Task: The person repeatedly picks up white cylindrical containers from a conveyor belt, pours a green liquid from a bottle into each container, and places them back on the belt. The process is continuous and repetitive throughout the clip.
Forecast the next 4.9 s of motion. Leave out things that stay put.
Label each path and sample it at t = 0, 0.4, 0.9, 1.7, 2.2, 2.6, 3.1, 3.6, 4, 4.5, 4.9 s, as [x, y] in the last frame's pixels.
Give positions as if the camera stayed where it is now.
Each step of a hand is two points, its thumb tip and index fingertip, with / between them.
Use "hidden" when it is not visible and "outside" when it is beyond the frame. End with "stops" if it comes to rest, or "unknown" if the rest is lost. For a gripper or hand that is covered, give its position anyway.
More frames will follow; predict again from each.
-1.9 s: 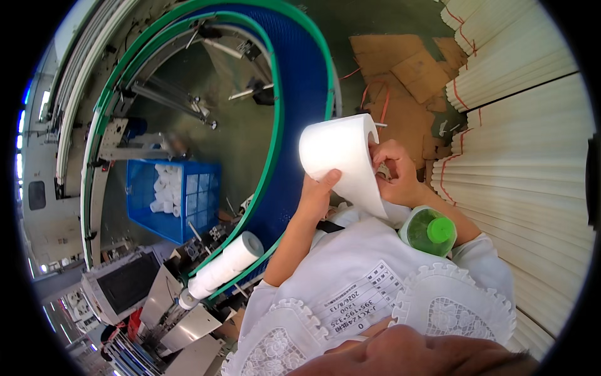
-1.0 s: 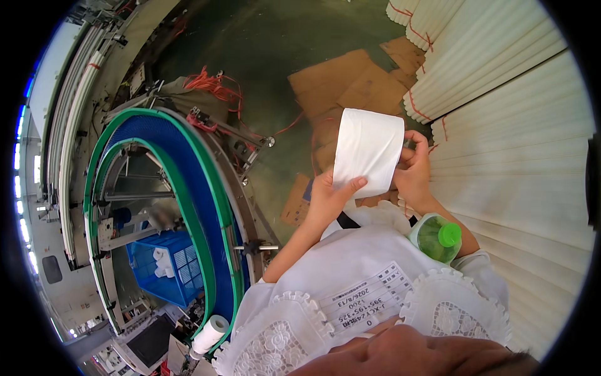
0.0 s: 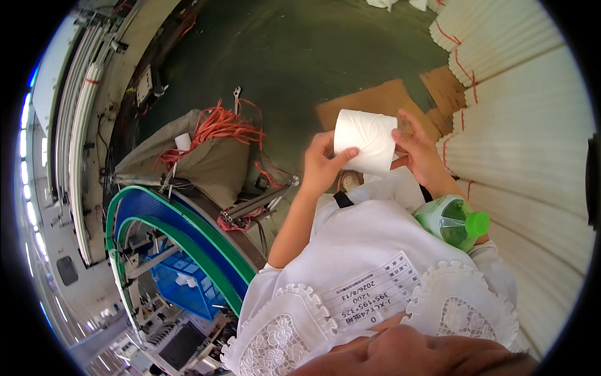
green plastic bottle: [451, 222] [418, 78] outside outside outside [132, 31] [105, 74] [90, 112] [85, 145] [78, 193] [87, 215]
white toilet paper roll: [365, 141] [313, 43] [260, 10] [170, 23] [139, 43] [115, 78] [97, 118] [91, 152] [91, 182] [104, 214] [105, 236]
left hand: [354, 148]/[346, 136] [310, 59]/[313, 65] [253, 20]/[248, 31] [168, 29]/[168, 33] [133, 46]/[138, 48] [115, 81]/[118, 83] [98, 118]/[101, 121] [92, 152]/[94, 153] [92, 180]/[95, 183] [105, 216]/[108, 215] [105, 233]/[107, 233]
right hand: [391, 134]/[399, 114] [328, 30]/[329, 26] outside [169, 10]/[175, 14] [136, 37]/[142, 40] [117, 66]/[117, 68] [97, 108]/[98, 108] [90, 144]/[90, 142] [90, 174]/[89, 176] [75, 193]/[82, 202] [87, 219]/[93, 214]

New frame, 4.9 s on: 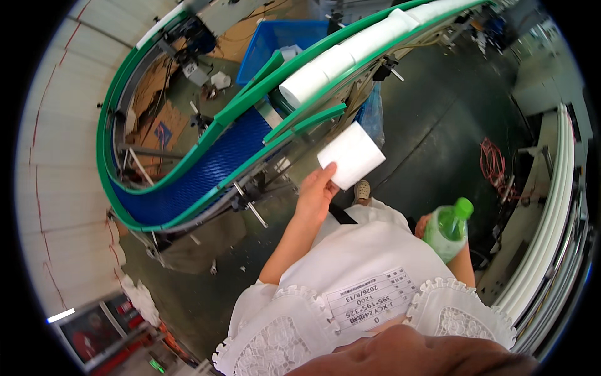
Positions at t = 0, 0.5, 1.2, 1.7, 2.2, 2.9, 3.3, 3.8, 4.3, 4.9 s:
green plastic bottle: [447, 231] [436, 116] [372, 46] [325, 33] [322, 31] [319, 19] stops
white toilet paper roll: [351, 155] [346, 115] [278, 99] [268, 112] [269, 106] [273, 62] [278, 64] [284, 81] [278, 91] [287, 77]
left hand: [330, 165]/[337, 163] [350, 141]/[341, 127] [259, 119]/[262, 110] [257, 135]/[256, 130] [259, 126]/[255, 119] [294, 104]/[244, 97] [274, 120]/[267, 120] [265, 105]/[243, 87] [271, 104]/[260, 88] [270, 78]/[266, 80]
right hand: [452, 224]/[422, 228] [446, 135]/[430, 91] [382, 44]/[366, 30] [331, 43]/[322, 17] [331, 35]/[323, 12] [295, 44]/[286, 55] [301, 34]/[289, 47] [304, 54]/[287, 73] [301, 61]/[285, 73] [299, 68]/[293, 73]

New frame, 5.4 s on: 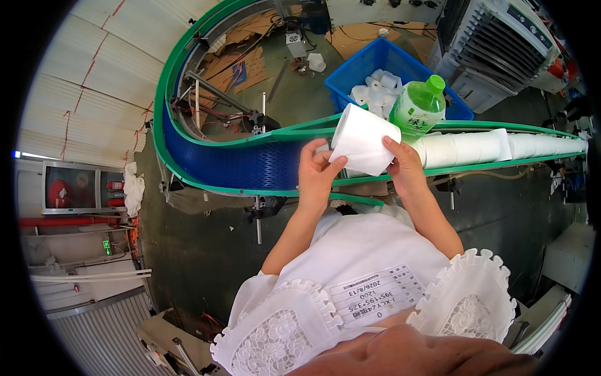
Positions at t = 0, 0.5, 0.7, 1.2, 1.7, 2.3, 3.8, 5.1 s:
green plastic bottle: [418, 109] [418, 109] [418, 109] [418, 109] [405, 102] [401, 118] [379, 129] [443, 152]
white toilet paper roll: [364, 139] [360, 149] [346, 146] [327, 150] [335, 152] [335, 139] [314, 143] [217, 171]
left hand: [345, 157]/[324, 140] [344, 162]/[334, 146] [328, 151]/[329, 147] [290, 155]/[300, 148] [299, 153]/[309, 151] [329, 157]/[330, 147] [331, 161]/[325, 144] [336, 160]/[327, 160]
right hand: [386, 137]/[377, 136] [384, 137]/[373, 140] [364, 156]/[363, 147] [418, 128]/[449, 109] [394, 122]/[413, 87] [431, 126]/[405, 87] [410, 127]/[367, 103] [436, 171]/[455, 137]

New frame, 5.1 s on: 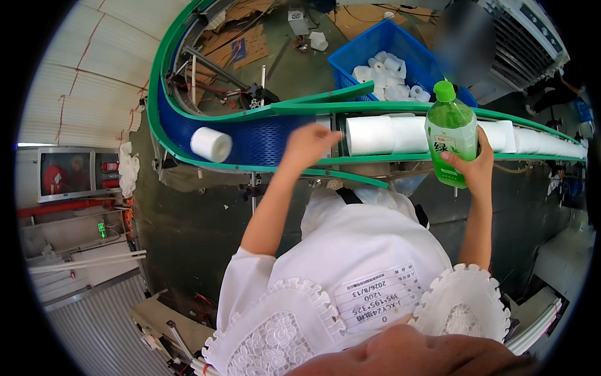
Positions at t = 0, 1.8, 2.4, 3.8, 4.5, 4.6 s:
green plastic bottle: [452, 136] [411, 145] [417, 131] [478, 155] [451, 149] [445, 148]
white toilet paper roll: [369, 134] [352, 132] [334, 131] [197, 32] stops
white toilet paper roll: [408, 133] [408, 133] hidden [403, 134] [385, 135] [386, 135]
left hand: [338, 137]/[328, 137] [339, 133]/[340, 138] [345, 132]/[345, 137] [382, 132]/[380, 120] [372, 135]/[374, 119] [378, 130]/[381, 117]
right hand: [443, 155]/[463, 123] [423, 165]/[424, 130] [430, 135]/[416, 117] [467, 167]/[484, 146] unknown

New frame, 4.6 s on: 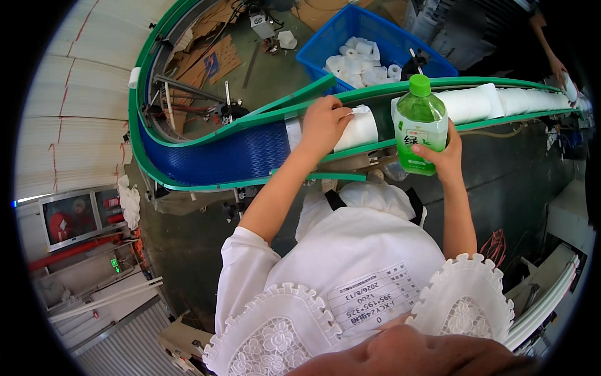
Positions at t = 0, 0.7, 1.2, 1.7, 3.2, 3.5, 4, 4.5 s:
green plastic bottle: [421, 128] [424, 137] [411, 131] [402, 125] [429, 106] [416, 113] [426, 116] [421, 138]
white toilet paper roll: [355, 127] [365, 124] [353, 125] [348, 126] [352, 127] [351, 127] [356, 125] [289, 113]
left hand: [348, 122]/[350, 108] [356, 137]/[362, 126] [368, 166]/[363, 137] [371, 175]/[361, 143] [372, 174]/[361, 144] [367, 171]/[364, 145] [352, 125]/[336, 116] [286, 126]/[268, 96]
right hand: [414, 147]/[428, 114] [417, 153]/[432, 124] [421, 153]/[424, 118] [412, 134]/[398, 111] [428, 115]/[416, 96] [421, 123]/[409, 105] [434, 129]/[422, 105] [429, 171]/[421, 105]

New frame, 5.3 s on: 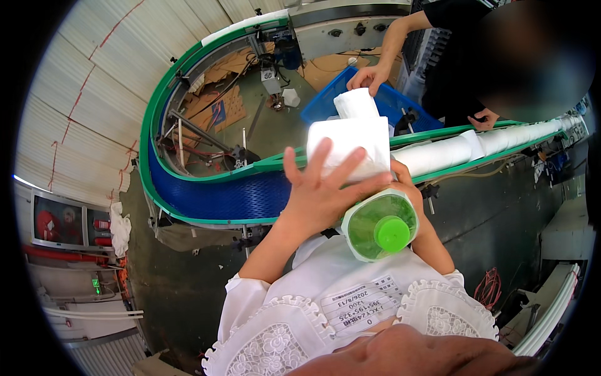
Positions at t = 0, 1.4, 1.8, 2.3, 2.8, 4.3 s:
green plastic bottle: [380, 226] [411, 218] [379, 223] [401, 213] [455, 230] [427, 160]
white toilet paper roll: [349, 149] [377, 160] [329, 178] [279, 189] [209, 194] hidden
white toilet paper roll: [356, 104] [212, 205] [158, 195] [158, 195] [158, 195] hidden
left hand: [363, 187]/[379, 175] [234, 178]/[238, 177] [322, 192]/[317, 173] [268, 186]/[266, 178] [319, 170]/[316, 161] [367, 180]/[379, 176]
right hand: [370, 229]/[370, 189] [412, 189]/[401, 169] [376, 241]/[368, 201] [406, 239]/[401, 187] [449, 256]/[457, 208] [427, 168]/[423, 156]

